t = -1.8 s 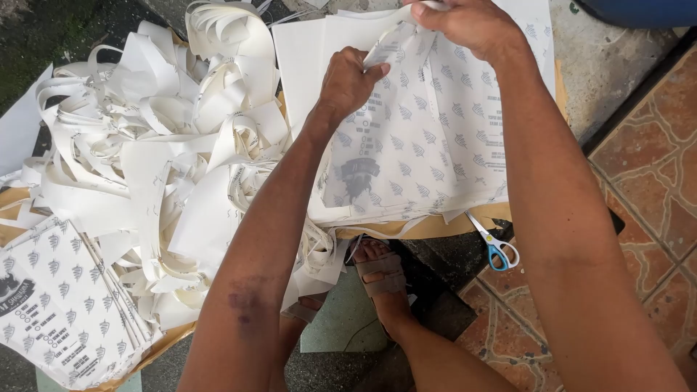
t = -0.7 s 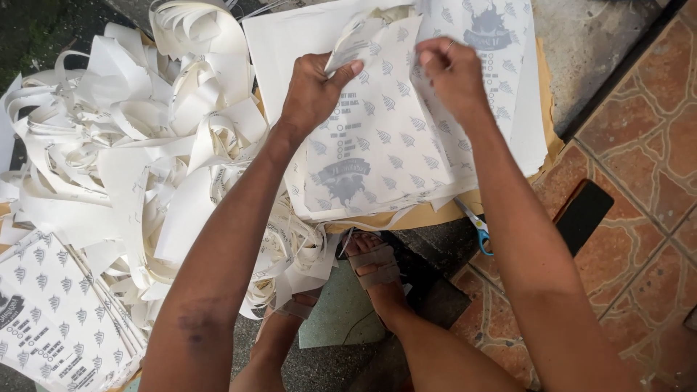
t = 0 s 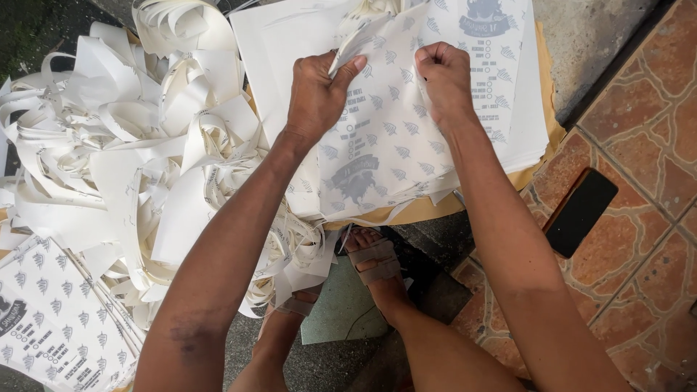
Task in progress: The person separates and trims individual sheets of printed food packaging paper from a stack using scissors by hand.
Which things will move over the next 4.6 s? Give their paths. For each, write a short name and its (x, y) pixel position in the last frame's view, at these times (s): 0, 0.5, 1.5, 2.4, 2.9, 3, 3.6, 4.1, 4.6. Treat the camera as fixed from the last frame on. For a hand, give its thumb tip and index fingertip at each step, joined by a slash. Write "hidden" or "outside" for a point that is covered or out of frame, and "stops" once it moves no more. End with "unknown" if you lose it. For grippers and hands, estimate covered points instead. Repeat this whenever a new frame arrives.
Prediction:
bunch of printed wrapper sheets: (379, 118) (381, 116) (387, 107) (363, 115) (362, 123) (361, 124) (351, 121) (343, 119) (353, 138)
left hand: (363, 57)/(329, 88) (357, 59)/(323, 92) (371, 113)/(368, 118) (360, 130)/(352, 148) (359, 140)/(351, 165) (359, 140)/(351, 165) (347, 147)/(345, 144) (347, 150)/(343, 147) (351, 168)/(342, 151)
right hand: (419, 62)/(416, 62) (439, 57)/(430, 54) (441, 76)/(448, 59) (435, 103)/(431, 115) (426, 108)/(426, 115) (427, 108)/(427, 114) (436, 108)/(435, 115) (480, 149)/(472, 158) (447, 151)/(447, 161)

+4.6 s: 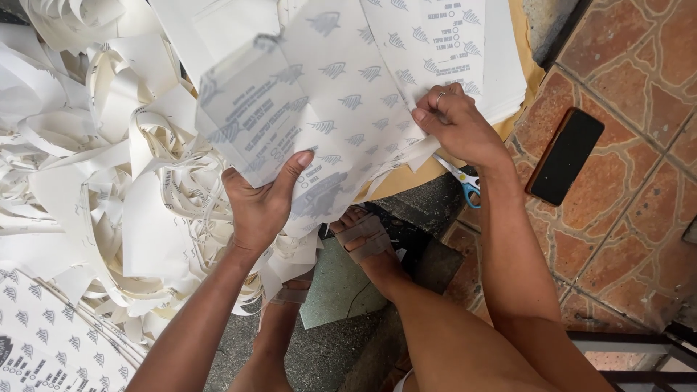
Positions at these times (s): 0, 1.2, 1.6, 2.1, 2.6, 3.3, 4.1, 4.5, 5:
bunch of printed wrapper sheets: (310, 118) (255, 118) (273, 118) (277, 112) (270, 94) (271, 98) (275, 109) (239, 98) (235, 93)
left hand: (309, 153)/(295, 135) (271, 159)/(265, 160) (273, 149)/(269, 153) (275, 129)/(270, 134) (283, 124)/(258, 101) (278, 121)/(273, 123) (280, 135)/(281, 146) (256, 112)/(248, 129) (252, 108)/(246, 109)
right hand: (418, 115)/(420, 126) (390, 130)/(382, 130) (392, 126)/(395, 132) (393, 123)/(391, 131) (398, 121)/(411, 98) (385, 140)/(391, 145) (388, 134)/(389, 136) (382, 148)/(375, 114) (364, 142)/(370, 144)

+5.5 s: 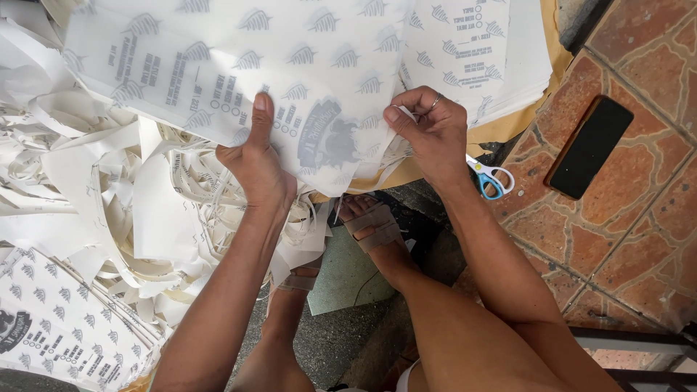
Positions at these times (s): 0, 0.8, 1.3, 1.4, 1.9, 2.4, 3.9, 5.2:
bunch of printed wrapper sheets: (245, 72) (235, 73) (241, 69) (243, 70) (258, 80) (261, 80) (251, 102) (307, 55)
left hand: (258, 88)/(253, 95) (247, 85)/(241, 89) (251, 79)/(250, 83) (253, 76)/(252, 81) (262, 84)/(266, 100) (268, 86)/(271, 99) (127, 107)/(109, 104) (209, 91)/(202, 90)
right hand: (387, 109)/(391, 108) (374, 111)/(377, 92) (358, 141)/(370, 125) (355, 143)/(366, 124) (364, 161)/(363, 162) (345, 155)/(346, 182) (386, 107)/(424, 24) (375, 89)/(389, 63)

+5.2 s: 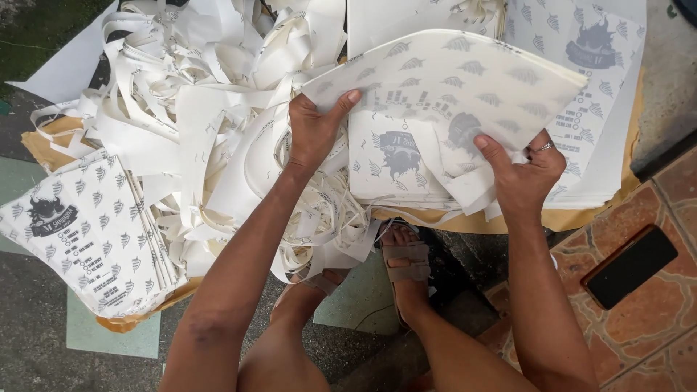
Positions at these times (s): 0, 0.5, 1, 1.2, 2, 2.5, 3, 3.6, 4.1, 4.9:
bunch of printed wrapper sheets: (446, 93) (432, 83) (325, 111) (340, 102) (328, 117) (328, 122) (326, 120) (327, 120) (337, 137) (345, 150)
left hand: (364, 88)/(355, 86) (351, 80)/(343, 67) (237, 105)/(220, 127) (249, 90)/(219, 123) (267, 116)/(254, 114) (272, 124)/(259, 122) (270, 121)/(262, 122) (270, 123)/(262, 120) (273, 144)/(264, 146) (297, 163)/(285, 146)
right hand: (481, 140)/(502, 124) (470, 140)/(492, 122) (456, 166)/(457, 122) (435, 164)/(461, 132) (442, 172)/(435, 146) (412, 173)/(431, 143) (414, 163)/(415, 144) (443, 170)/(448, 157) (403, 197)/(405, 203) (435, 182)/(430, 189)

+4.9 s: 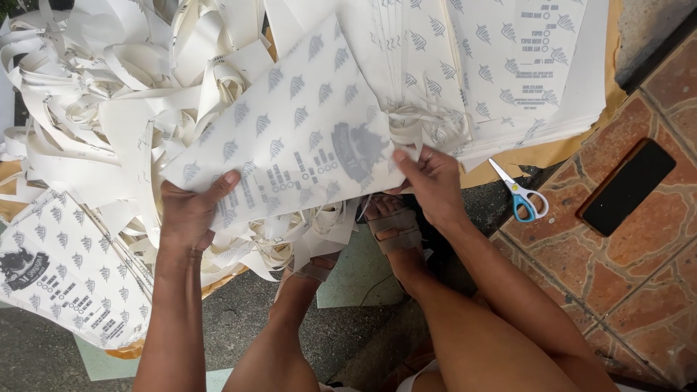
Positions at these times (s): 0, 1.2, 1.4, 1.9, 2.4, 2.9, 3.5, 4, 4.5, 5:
bunch of printed wrapper sheets: (292, 139) (295, 123) (356, 68) (381, 95) (381, 61) (328, 99) (331, 102) (319, 119) (303, 142) (277, 170)
blue and white scissors: (518, 192) (518, 192) (518, 192) (518, 192) (518, 192) (518, 192) (518, 192) (518, 192) (526, 190) (473, 227)
left hand: (240, 167)/(224, 150) (234, 165)/(212, 144) (255, 132)/(247, 142) (307, 90)/(295, 63) (299, 84)/(290, 61) (291, 141)/(280, 139) (285, 139)/(270, 126) (264, 162)/(238, 138) (246, 189)/(226, 161) (220, 223)/(206, 202)
right hand: (399, 151)/(396, 159) (389, 158)/(394, 143) (431, 110)/(452, 94) (446, 72)/(466, 51) (448, 82)/(467, 56) (415, 126)/(423, 116) (428, 115)/(433, 119) (559, 170)/(561, 174) (531, 211)/(537, 198) (459, 247)/(454, 232)

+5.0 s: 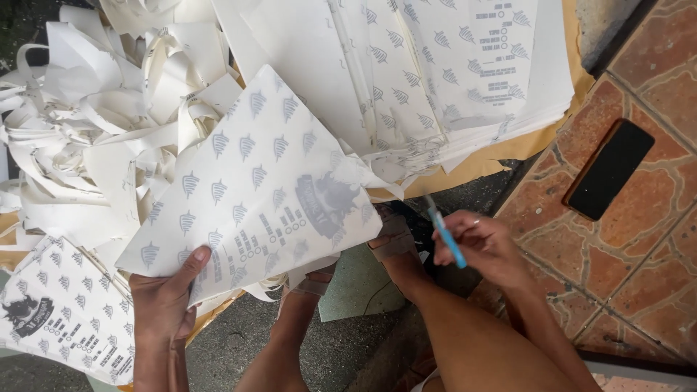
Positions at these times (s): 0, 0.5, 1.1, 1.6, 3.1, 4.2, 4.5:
bunch of printed wrapper sheets: (256, 194) (280, 212) (289, 217) (294, 217) (303, 224) (289, 227) (275, 223)
blue and white scissors: (444, 231) (397, 227) (404, 227) (405, 229) (401, 221) (400, 225) (406, 230)
left hand: (204, 252)/(190, 234) (222, 262)/(209, 241) (240, 269)/(221, 246) (240, 271)/(219, 246) (251, 277)/(232, 252) (245, 278)/(227, 250) (238, 276)/(217, 249)
right hand: (441, 249)/(435, 235) (402, 239)/(402, 236) (406, 226)/(398, 224) (406, 227)/(397, 226) (401, 223)/(395, 222) (400, 237)/(401, 233) (407, 248)/(398, 235)

